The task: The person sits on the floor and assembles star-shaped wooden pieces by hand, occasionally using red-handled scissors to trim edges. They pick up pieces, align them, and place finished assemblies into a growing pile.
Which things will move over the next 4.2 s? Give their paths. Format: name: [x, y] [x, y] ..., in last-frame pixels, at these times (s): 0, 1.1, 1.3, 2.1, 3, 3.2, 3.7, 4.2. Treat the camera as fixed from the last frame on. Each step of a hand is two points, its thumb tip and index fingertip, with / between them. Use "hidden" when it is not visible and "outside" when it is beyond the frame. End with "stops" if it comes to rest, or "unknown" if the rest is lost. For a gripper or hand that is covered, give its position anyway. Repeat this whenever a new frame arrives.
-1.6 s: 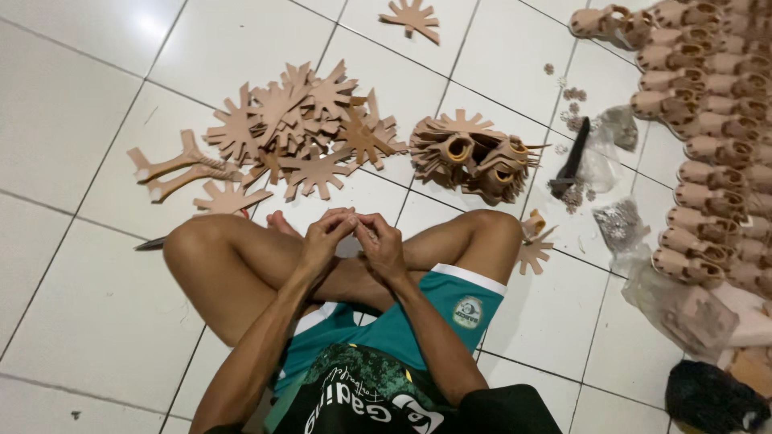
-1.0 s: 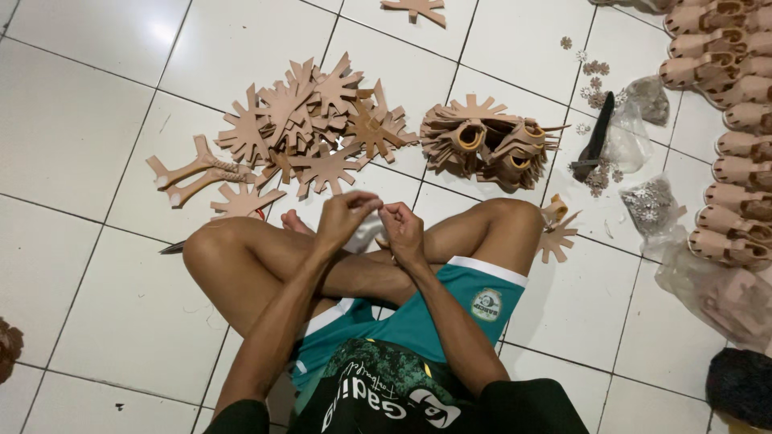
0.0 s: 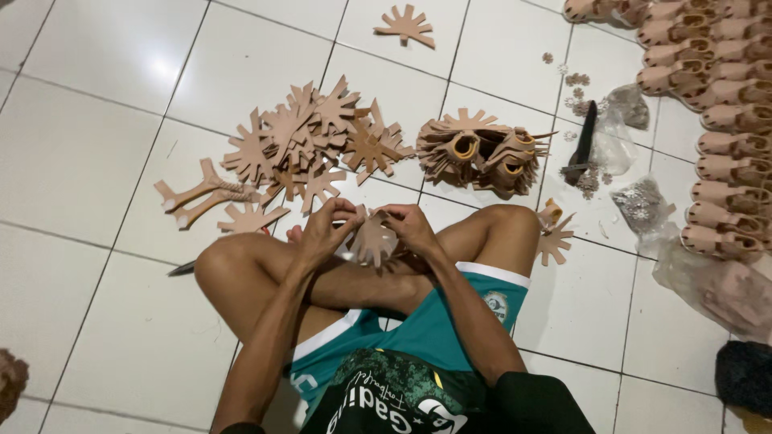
left hand: [359, 220]/[351, 208] [376, 213]/[371, 212] [376, 216]/[371, 209] [372, 203]/[381, 207] [369, 203]/[373, 203] [372, 206]/[372, 211] [375, 218]/[367, 207] [379, 222]/[379, 217]
right hand: [380, 215]/[374, 216] [386, 213]/[379, 221] [384, 212]/[377, 221] [382, 209]/[376, 215] [383, 203]/[372, 204] [382, 207]/[378, 216] [381, 223]/[385, 225] [390, 228]/[392, 221]

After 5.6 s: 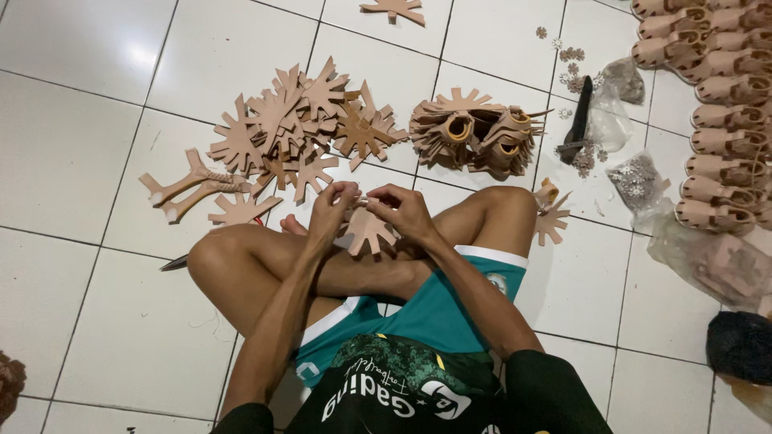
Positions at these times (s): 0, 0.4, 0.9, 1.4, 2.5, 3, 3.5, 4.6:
tan branched strap piece: [384, 211] [386, 207] [374, 190] [365, 181] [364, 194] [378, 213] [460, 126] [456, 124]
tan star-shaped piece: [369, 228] [372, 225] [366, 221] [414, 220] [346, 162] [370, 185] [460, 108] [459, 103]
tan branched strap piece: [197, 194] [197, 194] [197, 194] [197, 194] [197, 194] [197, 194] [197, 194] [178, 158]
left hand: [352, 187]/[356, 188] [361, 195]/[360, 191] [331, 175]/[346, 165] [329, 178]/[345, 171] [372, 213]/[351, 203] [367, 204]/[365, 201] [364, 202]/[363, 196] [214, 178]/[201, 180]
right hand: [369, 207]/[370, 195] [382, 204]/[381, 194] [378, 198]/[373, 192] [400, 186]/[392, 187] [380, 186]/[373, 174] [380, 205]/[378, 190] [468, 118]/[473, 104] [405, 177]/[404, 168]

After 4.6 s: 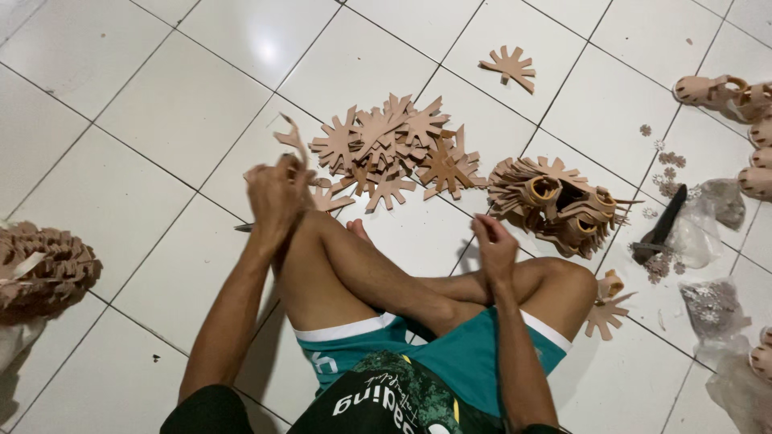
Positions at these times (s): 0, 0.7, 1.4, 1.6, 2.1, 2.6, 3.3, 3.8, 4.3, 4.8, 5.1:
tan branched strap piece: [293, 145] [431, 241] [447, 237] [450, 237] [443, 243] [446, 253] [455, 253] [455, 252] [448, 239] [441, 245] [442, 244]
tan star-shaped piece: [337, 140] [337, 140] [337, 140] [337, 140] [337, 140] [337, 140] [337, 140] [340, 139] [410, 222] [421, 247] [420, 248]
left hand: [314, 170]/[303, 168] [432, 225]/[430, 213] [429, 223]/[427, 215] [425, 221]/[424, 220] [426, 224]/[423, 219] [421, 202]/[409, 191] [323, 91]/[323, 93] [349, 143]/[354, 119] [406, 204]/[402, 195] [422, 226]/[422, 222] [423, 232]/[423, 223]
right hand: [475, 223]/[477, 216] [418, 252]/[419, 242] [431, 233]/[435, 219] [432, 233]/[435, 222] [425, 236]/[432, 222] [431, 233]/[432, 228] [425, 232]/[429, 229] [426, 233]/[427, 231] [435, 221]/[430, 219] [433, 229]/[424, 225] [434, 229]/[425, 227]

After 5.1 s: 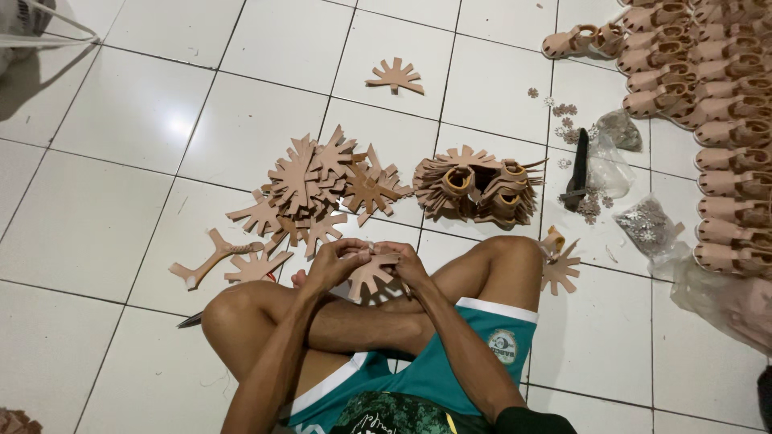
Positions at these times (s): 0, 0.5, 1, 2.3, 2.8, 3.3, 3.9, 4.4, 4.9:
tan branched strap piece: [388, 259] [386, 260] [397, 268] hidden hidden hidden [385, 239] [393, 250] [388, 253]
tan star-shaped piece: [370, 271] [369, 268] [377, 270] [393, 275] hidden hidden [358, 241] [374, 266] [371, 270]
left hand: [367, 256]/[365, 246] [364, 246]/[366, 244] [371, 248]/[374, 245] [391, 247]/[388, 245] unknown
right hand: [377, 248]/[368, 250] [376, 245]/[368, 249] [383, 246]/[375, 249] [392, 252]/[394, 260] unknown

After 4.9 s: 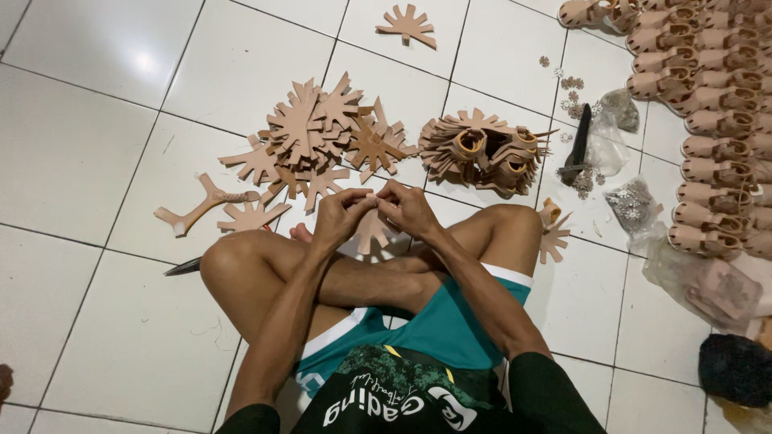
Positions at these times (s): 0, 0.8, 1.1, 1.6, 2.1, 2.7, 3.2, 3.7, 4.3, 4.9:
tan branched strap piece: [388, 211] [393, 221] [392, 217] [388, 213] [387, 213] [393, 212] [384, 199] [383, 190] [378, 195] [385, 193]
tan star-shaped piece: [370, 227] [374, 236] [374, 231] [371, 229] [370, 228] [377, 228] [374, 227] [430, 219] [389, 234] [368, 189]
left hand: [374, 199]/[371, 190] [379, 210]/[376, 203] [377, 200]/[373, 197] [368, 197]/[369, 197] [359, 191]/[360, 190] [373, 199]/[370, 193] [341, 182]/[357, 177] [358, 182]/[368, 177] [374, 198]/[366, 177] [387, 214]/[371, 196]
right hand: [375, 199]/[379, 198] [383, 209]/[383, 203] [384, 203]/[385, 198] [375, 205]/[374, 195] [380, 211]/[382, 202] [392, 212]/[394, 201] [386, 206]/[383, 202] [415, 192]/[409, 189] [383, 199]/[386, 198] [396, 185]/[392, 175]

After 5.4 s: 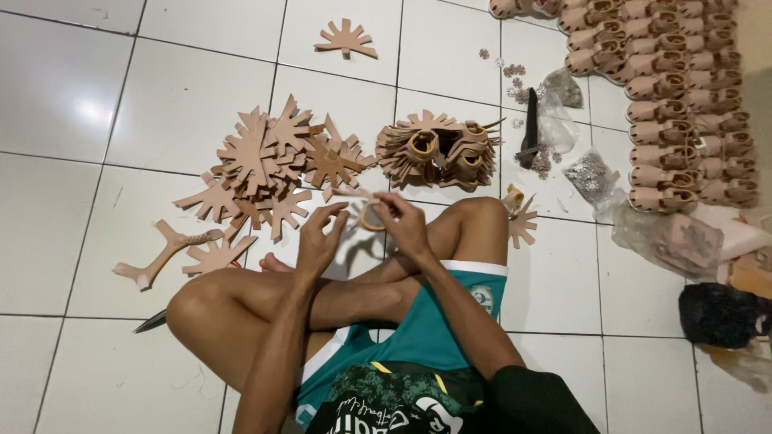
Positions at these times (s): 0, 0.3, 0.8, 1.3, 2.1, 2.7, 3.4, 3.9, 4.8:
tan branched strap piece: [373, 216] [430, 129] [418, 139] stops
tan star-shaped piece: [357, 193] [436, 89] [418, 121] stops
tan branched strap piece: [164, 251] [164, 251] [164, 251] [160, 256] [352, 222] [356, 234] [340, 239] [353, 236] [350, 244]
tan star-shaped piece: [246, 147] [246, 147] [246, 147] [246, 147] [246, 147] [246, 147] [246, 147] [242, 149] [215, 142]
left hand: [346, 215]/[344, 205] [339, 212]/[338, 209] [263, 204]/[259, 197] [143, 262]/[140, 258] [319, 216]/[324, 216] [327, 226]/[326, 227] [326, 226]/[332, 225] [253, 178]/[237, 155] [248, 145]/[240, 112]
right hand: [375, 207]/[375, 192] [437, 122]/[442, 108] [436, 158]/[443, 151] [395, 205]/[395, 198] [341, 228]/[332, 206] [329, 237]/[330, 221] [330, 234]/[328, 237] [335, 227]/[337, 232] [332, 239]/[336, 242]

